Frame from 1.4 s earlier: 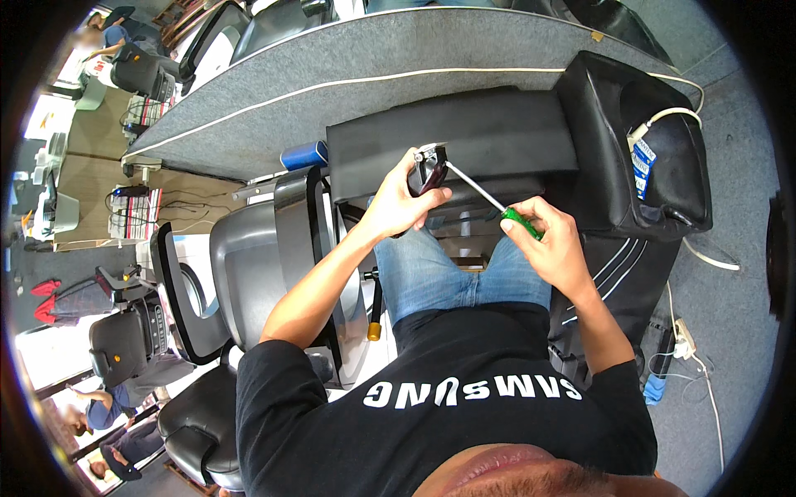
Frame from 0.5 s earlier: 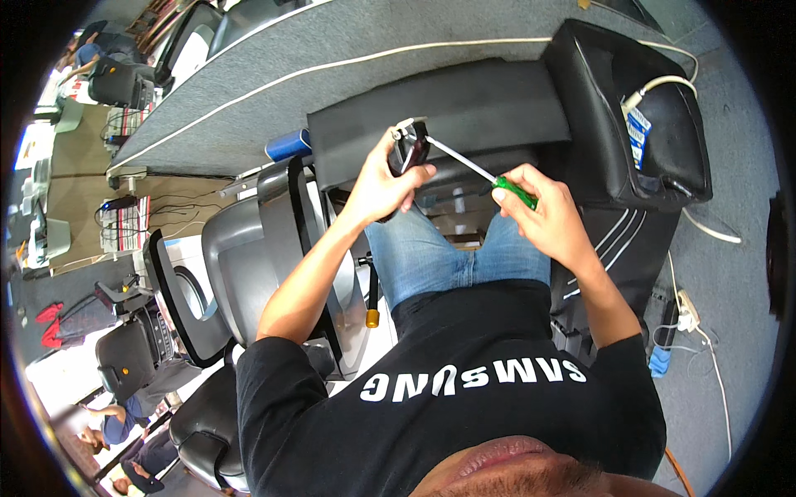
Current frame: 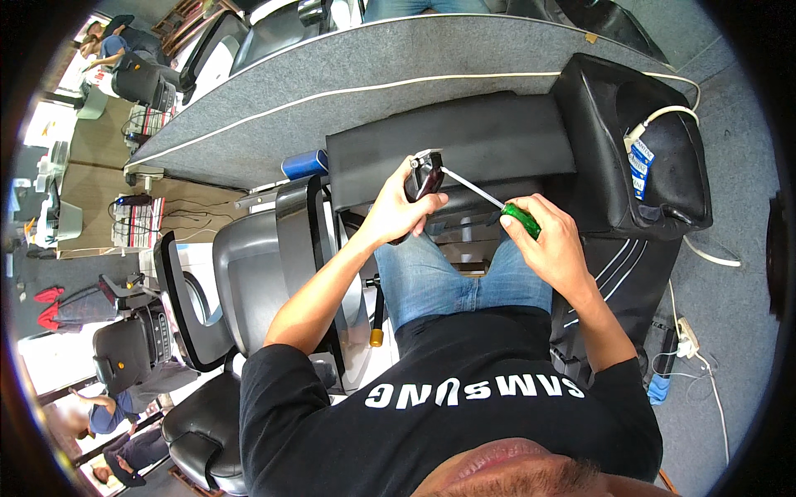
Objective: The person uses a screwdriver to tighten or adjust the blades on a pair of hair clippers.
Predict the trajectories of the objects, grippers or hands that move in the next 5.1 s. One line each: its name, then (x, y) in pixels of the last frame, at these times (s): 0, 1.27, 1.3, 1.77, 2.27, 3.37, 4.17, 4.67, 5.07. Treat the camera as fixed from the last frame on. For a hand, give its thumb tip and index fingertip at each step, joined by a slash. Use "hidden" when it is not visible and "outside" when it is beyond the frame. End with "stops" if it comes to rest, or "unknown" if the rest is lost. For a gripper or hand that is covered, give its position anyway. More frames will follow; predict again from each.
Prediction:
maroon hair clipper: (424, 181) (425, 183) (425, 183) (423, 183) (422, 179) (423, 182) (393, 178) stops
green-handled screwdriver: (499, 204) (501, 206) (501, 208) (500, 210) (497, 207) (498, 213) (465, 239) stops
left hand: (444, 201)/(435, 160) (447, 202)/(437, 169) (447, 202)/(437, 169) (446, 202)/(437, 166) (444, 199)/(436, 166) (444, 202)/(436, 167) (385, 143)/(402, 151) (392, 145)/(400, 158) (407, 150)/(403, 159)
right hand: (508, 220)/(514, 208) (509, 222)/(519, 213) (508, 222)/(519, 211) (504, 225)/(509, 225) (501, 218)/(510, 218) (504, 225)/(502, 234) (476, 254)/(479, 235) (477, 255)/(477, 232) (472, 250)/(474, 226)

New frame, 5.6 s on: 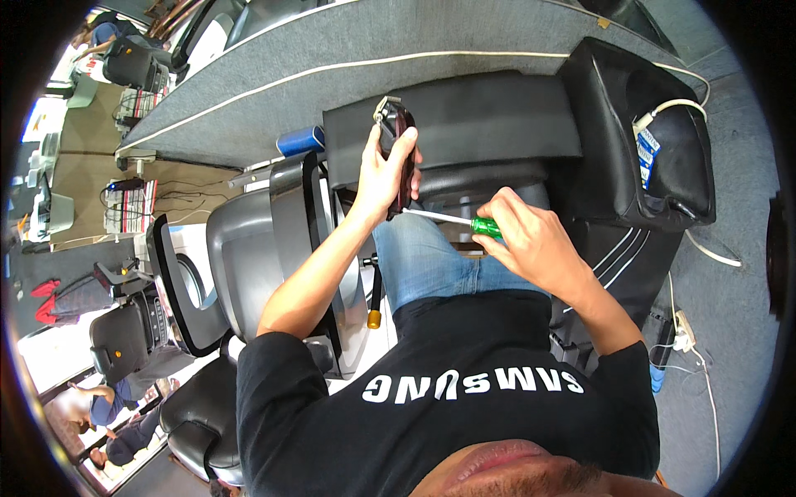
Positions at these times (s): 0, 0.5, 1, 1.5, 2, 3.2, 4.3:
maroon hair clipper: (400, 154) (408, 159) (412, 160) (408, 158) (412, 161) (423, 160) (425, 150)
green-handled screwdriver: (465, 221) (468, 228) (464, 229) (466, 238) (500, 173) (500, 186) (498, 184)
left hand: (413, 131)/(406, 137) (424, 137)/(415, 141) (431, 140)/(418, 142) (416, 132)/(418, 139) (407, 140)/(430, 154) (436, 161)/(433, 137) (449, 163)/(420, 133)
right hand: (481, 239)/(489, 216) (483, 245)/(489, 225) (482, 252)/(461, 230) (476, 242)/(462, 235) (506, 189)/(499, 162) (511, 187)/(492, 189) (492, 201)/(492, 196)

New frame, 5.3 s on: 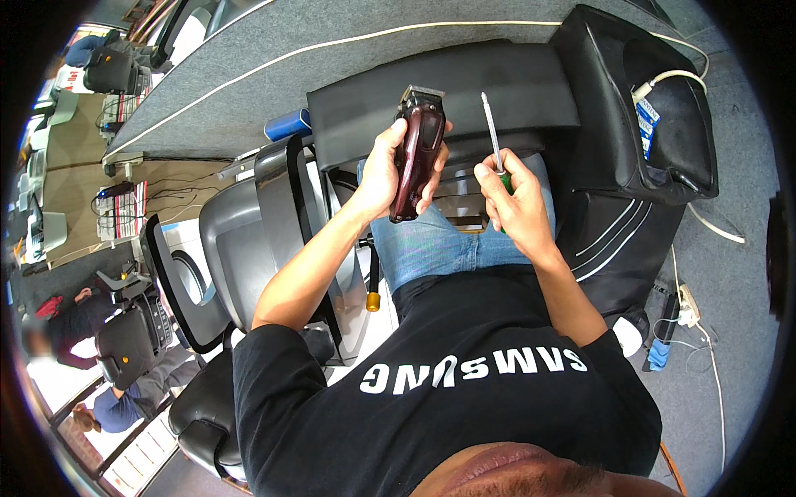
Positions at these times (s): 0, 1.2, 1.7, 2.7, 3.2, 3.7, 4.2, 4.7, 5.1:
maroon hair clipper: (417, 152) (414, 142) (415, 143) (407, 136) (407, 136) (416, 130) (428, 153) (441, 162) (439, 163)
green-handled screwdriver: (498, 158) (497, 160) (496, 160) (492, 163) (495, 165) (485, 160) (516, 163) (505, 156) (496, 150)
left hand: (393, 111)/(451, 128) (392, 110)/(438, 132) (426, 123)/(422, 110) (417, 120)/(410, 108) (420, 120)/(411, 109) (429, 112)/(420, 115) (436, 128)/(434, 140) (456, 143)/(447, 146) (452, 145)/(443, 143)
right hand: (478, 167)/(483, 179) (479, 170)/(482, 180) (477, 168)/(481, 182) (473, 174)/(478, 184) (489, 178)/(491, 159) (485, 176)/(475, 149) (513, 180)/(506, 155) (501, 174)/(497, 148) (495, 168)/(487, 143)

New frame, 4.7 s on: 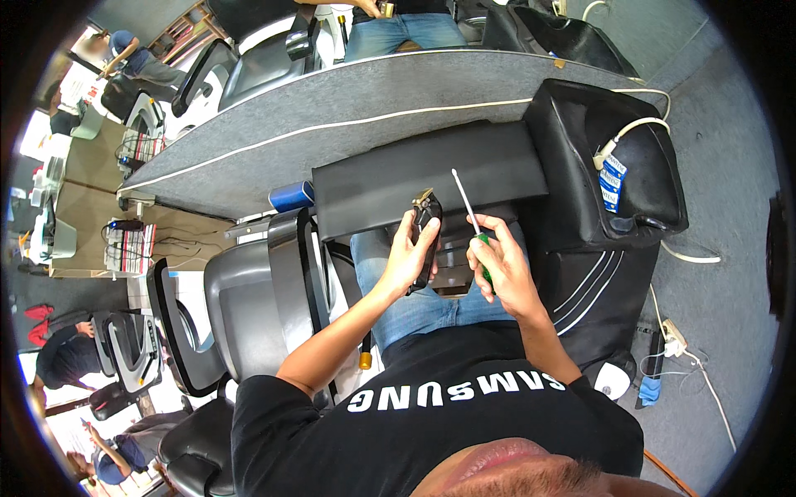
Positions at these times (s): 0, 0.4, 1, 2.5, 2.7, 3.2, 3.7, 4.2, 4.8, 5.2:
maroon hair clipper: (425, 236) (424, 237) (423, 237) (414, 221) (417, 223) (417, 224) (419, 224) (418, 225) (409, 215) (409, 214)
green-handled screwdriver: (476, 229) (469, 224) (478, 229) (474, 226) (471, 226) (470, 227) (471, 228) (470, 227) (459, 245) (463, 241)
left hand: (437, 220)/(430, 222) (434, 222)/(427, 220) (431, 219)/(428, 223) (427, 205)/(420, 203) (430, 207)/(422, 205) (433, 209)/(423, 205) (433, 210)/(424, 207) (435, 210)/(424, 206) (437, 210)/(413, 200) (437, 211)/(414, 199)
right hand: (473, 244)/(470, 222) (467, 240)/(462, 219) (473, 242)/(469, 224) (472, 240)/(467, 222) (469, 239)/(462, 222) (466, 241)/(462, 222) (466, 242)/(462, 223) (469, 242)/(462, 224) (464, 260)/(462, 248) (466, 256)/(464, 242)

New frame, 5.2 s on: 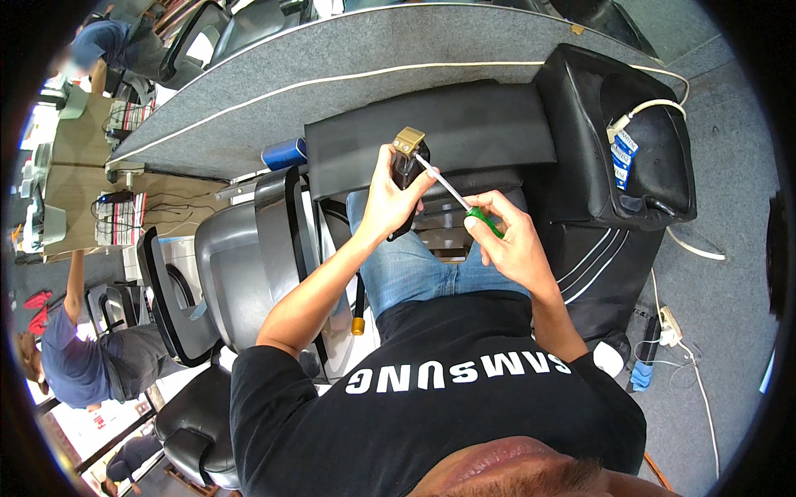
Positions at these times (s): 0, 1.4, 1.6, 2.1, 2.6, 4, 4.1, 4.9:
maroon hair clipper: (407, 173) (424, 181) (420, 175) (419, 171) (415, 179) (403, 178) (404, 177) (410, 173)
green-handled screwdriver: (465, 205) (481, 226) (479, 210) (474, 213) (473, 217) (467, 201) stops
left hand: (438, 171)/(413, 157) (443, 198)/(416, 168) (441, 194)/(414, 166) (440, 188)/(412, 161) (442, 178)/(417, 167) (377, 143)/(429, 149) (380, 144)/(429, 149) (398, 147)/(421, 153)
right hand: (468, 222)/(466, 206) (485, 227)/(485, 241) (484, 219)/(489, 205) (485, 208)/(467, 204) (483, 216)/(466, 206) (471, 203)/(456, 211) stops

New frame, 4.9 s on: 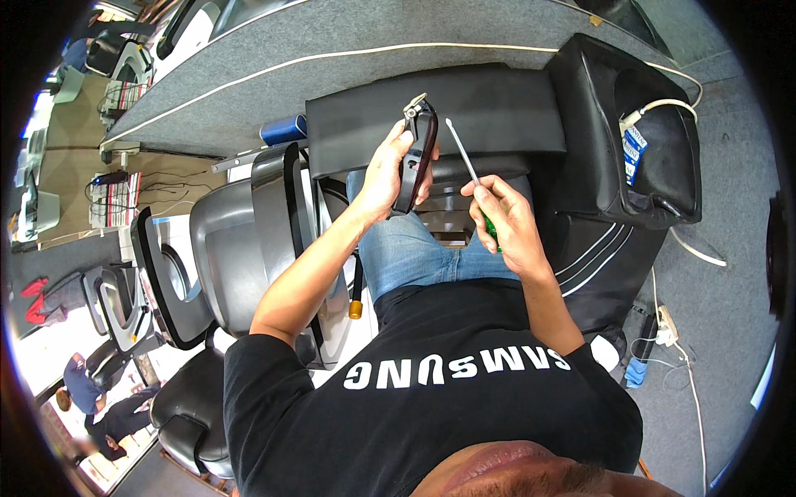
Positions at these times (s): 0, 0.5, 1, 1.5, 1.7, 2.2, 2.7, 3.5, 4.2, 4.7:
maroon hair clipper: (417, 154) (413, 149) (432, 160) (443, 163) (440, 161) (449, 174) (453, 175) (450, 175) (452, 183) (452, 188)
green-handled screwdriver: (476, 184) (479, 182) (487, 179) (474, 190) (476, 188) (480, 195) (485, 196) (481, 204) stops
left hand: (406, 126)/(429, 133) (425, 141)/(413, 119) (430, 143)/(424, 122) (417, 137)/(454, 132) (409, 135)/(448, 132) (418, 138)/(460, 143) (426, 146)/(462, 147) (422, 145)/(439, 160) (404, 128)/(445, 144) (405, 134)/(455, 136)
right hand: (478, 189)/(464, 196) (479, 188)/(469, 195) (466, 169)/(465, 186) (447, 191)/(447, 181) (436, 202)/(455, 179) (447, 203)/(455, 170) (452, 202)/(459, 171) (443, 213)/(463, 174) (452, 207)/(457, 179) (456, 211)/(456, 185)

